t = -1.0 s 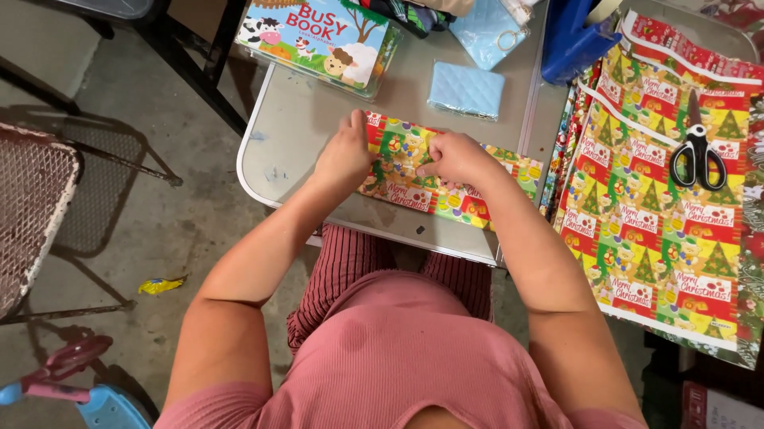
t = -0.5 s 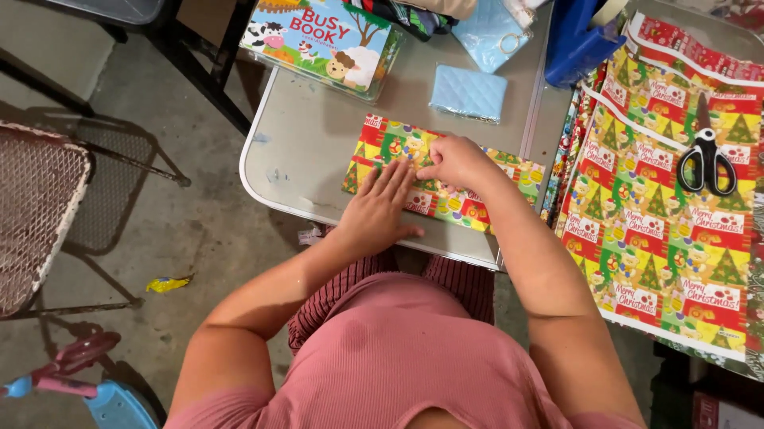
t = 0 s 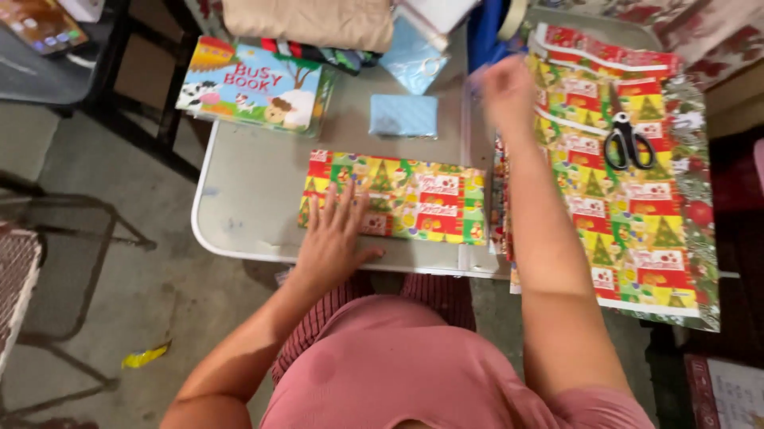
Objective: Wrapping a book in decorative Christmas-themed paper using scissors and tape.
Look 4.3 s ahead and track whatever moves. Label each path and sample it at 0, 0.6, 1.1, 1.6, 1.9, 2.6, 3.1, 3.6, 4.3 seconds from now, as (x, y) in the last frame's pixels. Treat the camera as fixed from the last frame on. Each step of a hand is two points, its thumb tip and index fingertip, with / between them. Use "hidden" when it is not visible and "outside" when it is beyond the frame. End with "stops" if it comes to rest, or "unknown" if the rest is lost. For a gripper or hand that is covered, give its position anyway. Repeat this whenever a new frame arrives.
piece of clear tape: hidden hidden (451, 98) (450, 193) (447, 192) (445, 196) (447, 199) hidden hidden
left hand: (382, 255)/(367, 192) (400, 256)/(386, 207) (398, 251)/(385, 204) (433, 213)/(437, 178) (443, 199)/(443, 191) (438, 202)/(434, 192) (438, 201)/(433, 197) (438, 200)/(432, 188) (395, 198)/(393, 175)
right hand: (486, 68)/(489, 79) (525, 76)/(534, 87) (449, 95)/(446, 103) (459, 198)/(462, 204) (458, 201)/(463, 210) (454, 203)/(466, 209) (448, 206)/(468, 214) (483, 196)/(501, 208) (430, 274)/(420, 259)

